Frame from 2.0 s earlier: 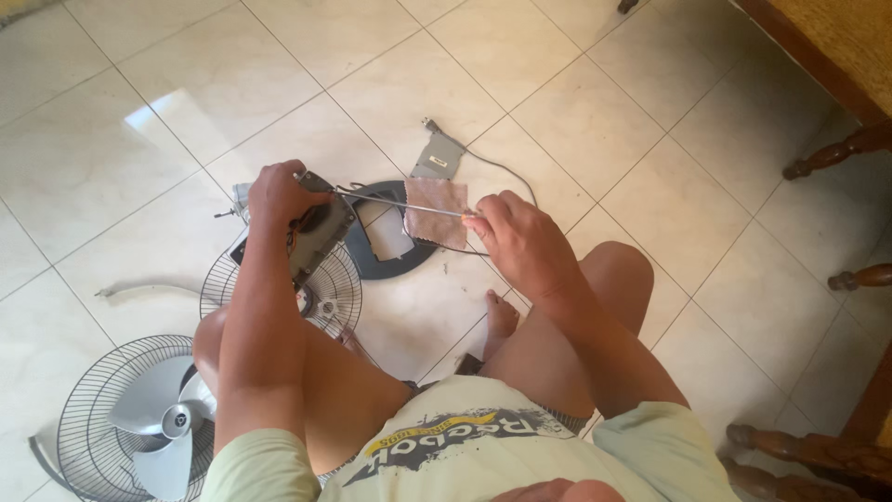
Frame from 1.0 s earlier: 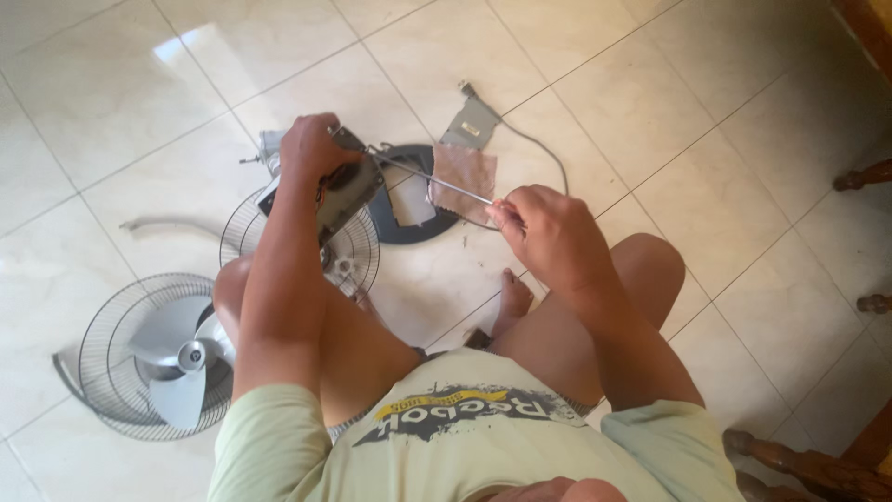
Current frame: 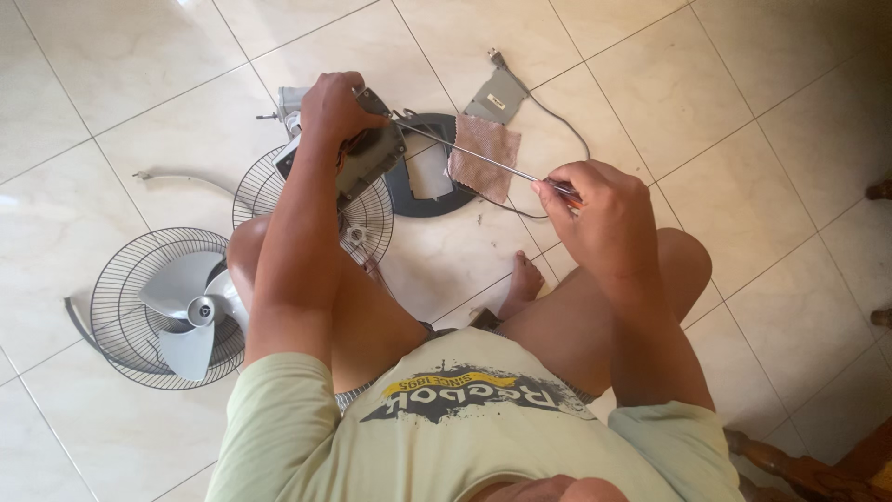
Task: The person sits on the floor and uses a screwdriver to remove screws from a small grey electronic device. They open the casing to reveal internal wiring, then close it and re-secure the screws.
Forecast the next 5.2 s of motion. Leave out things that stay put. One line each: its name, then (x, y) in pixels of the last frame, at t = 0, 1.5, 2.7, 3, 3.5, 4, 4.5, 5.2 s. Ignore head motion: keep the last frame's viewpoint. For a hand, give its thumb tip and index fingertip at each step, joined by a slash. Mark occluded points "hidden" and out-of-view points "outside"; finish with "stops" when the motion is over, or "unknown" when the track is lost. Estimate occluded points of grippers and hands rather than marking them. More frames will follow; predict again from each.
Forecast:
right hand: (538, 183)/(555, 180) (532, 184)/(549, 184) (536, 176)/(553, 175) (534, 176)/(551, 175) (532, 177)/(551, 171) (529, 170)/(550, 155) (538, 153)/(564, 156) (544, 156)/(570, 155)

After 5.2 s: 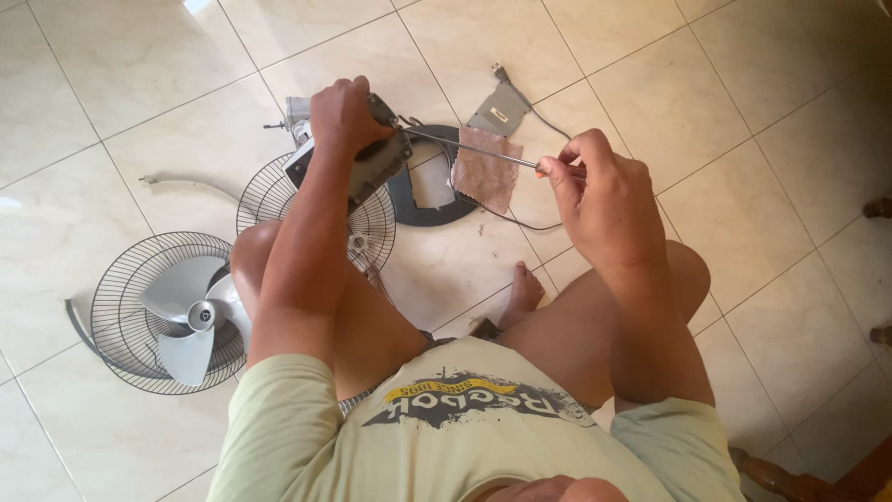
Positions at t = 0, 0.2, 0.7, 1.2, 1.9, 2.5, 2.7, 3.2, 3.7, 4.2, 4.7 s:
right hand: (543, 162)/(568, 162) (557, 176)/(572, 152) (543, 180)/(566, 179) (531, 194)/(556, 183) (532, 179)/(552, 166) (535, 169)/(555, 159) (530, 162)/(556, 153) (535, 172)/(551, 162) (534, 182)/(558, 161) (537, 161)/(566, 175) (543, 166)/(557, 161)

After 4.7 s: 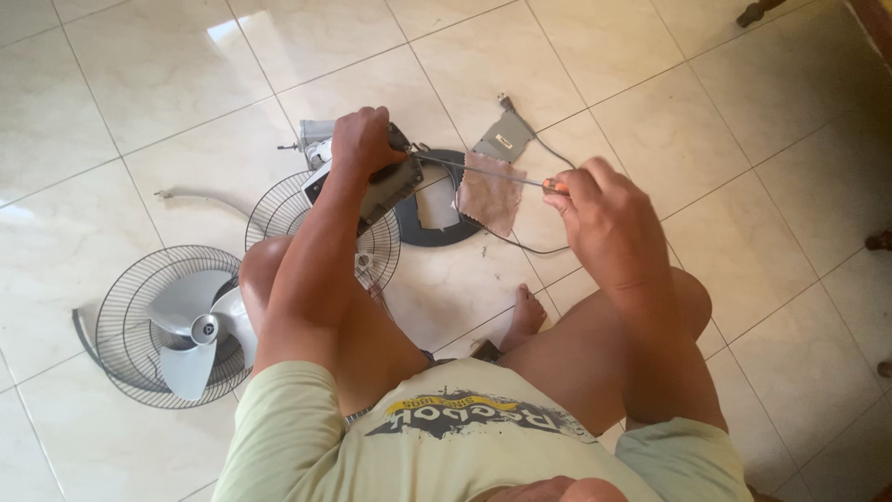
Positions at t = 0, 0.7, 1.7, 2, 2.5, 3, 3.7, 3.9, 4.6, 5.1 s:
orange-handled screwdriver: (505, 177) (511, 195) (510, 189) (506, 189) (506, 184) (505, 185) (505, 185) (503, 183) (501, 189) (502, 190)
right hand: (547, 192)/(560, 188) (549, 215)/(573, 226) (549, 213)/(557, 210) (536, 207)/(551, 203) (547, 206)/(554, 201) (554, 208)/(561, 198) (551, 214)/(558, 202) (538, 208)/(548, 197) (568, 201)/(555, 199) (542, 211)/(554, 215)

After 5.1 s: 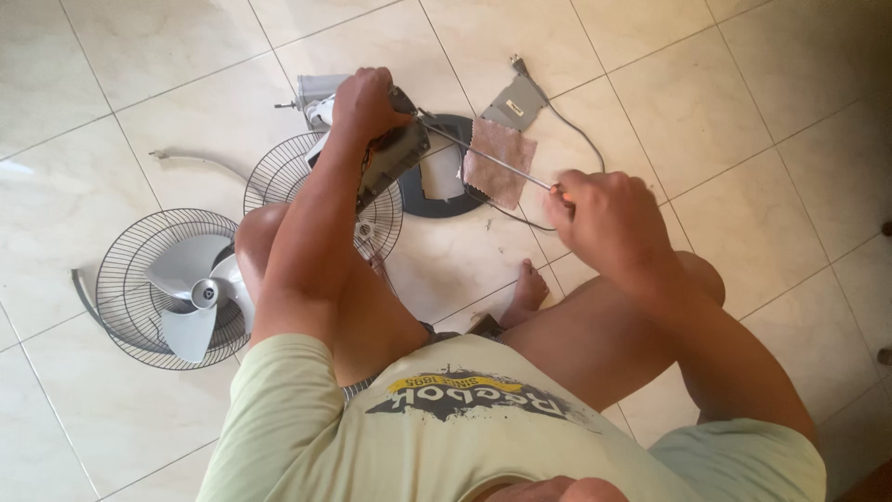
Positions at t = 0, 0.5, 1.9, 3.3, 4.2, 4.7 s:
orange-handled screwdriver: (509, 167) (503, 166) (505, 157) (505, 144) (508, 144) (505, 161)
right hand: (550, 193)/(563, 197) (539, 191)/(557, 195) (556, 186)/(562, 184) (543, 169)/(561, 160) (556, 162)/(588, 176) (550, 189)/(570, 204)

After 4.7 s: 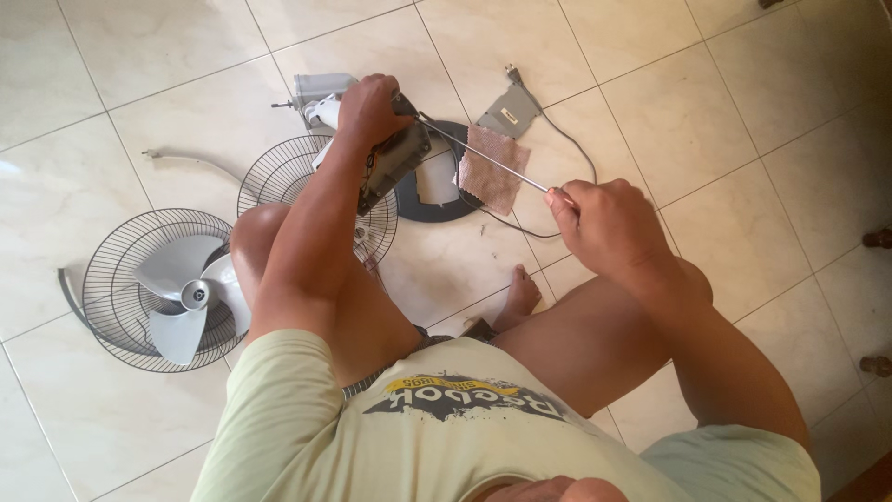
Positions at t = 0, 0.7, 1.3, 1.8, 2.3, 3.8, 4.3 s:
right hand: (551, 197)/(570, 213) (536, 189)/(554, 167) (552, 199)/(566, 179) (558, 170)/(571, 176) (560, 195)/(571, 180) (551, 180)/(562, 165) (581, 173)/(584, 182)

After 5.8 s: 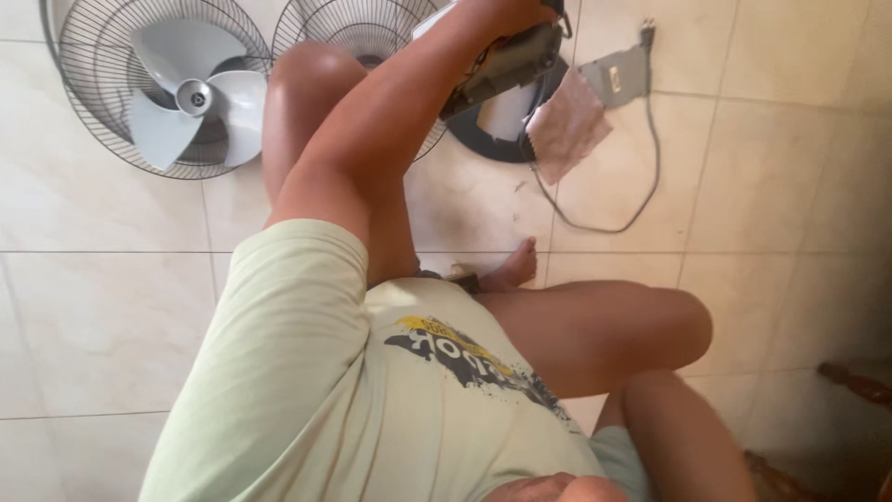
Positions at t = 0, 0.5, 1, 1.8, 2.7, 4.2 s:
long dark-handled screwdriver: hidden hidden (650, 164) (629, 167) (641, 160) (668, 151)
left hand: (557, 19)/(549, 6) (561, 10)/outside (549, 24)/outside (548, 31)/outside (550, 27)/outside (555, 28)/outside
right hand: (718, 288)/(712, 279) (714, 288)/(713, 276) (656, 230)/(650, 208) (663, 228)/(658, 230) (678, 227)/(676, 217) (715, 211)/(724, 199)

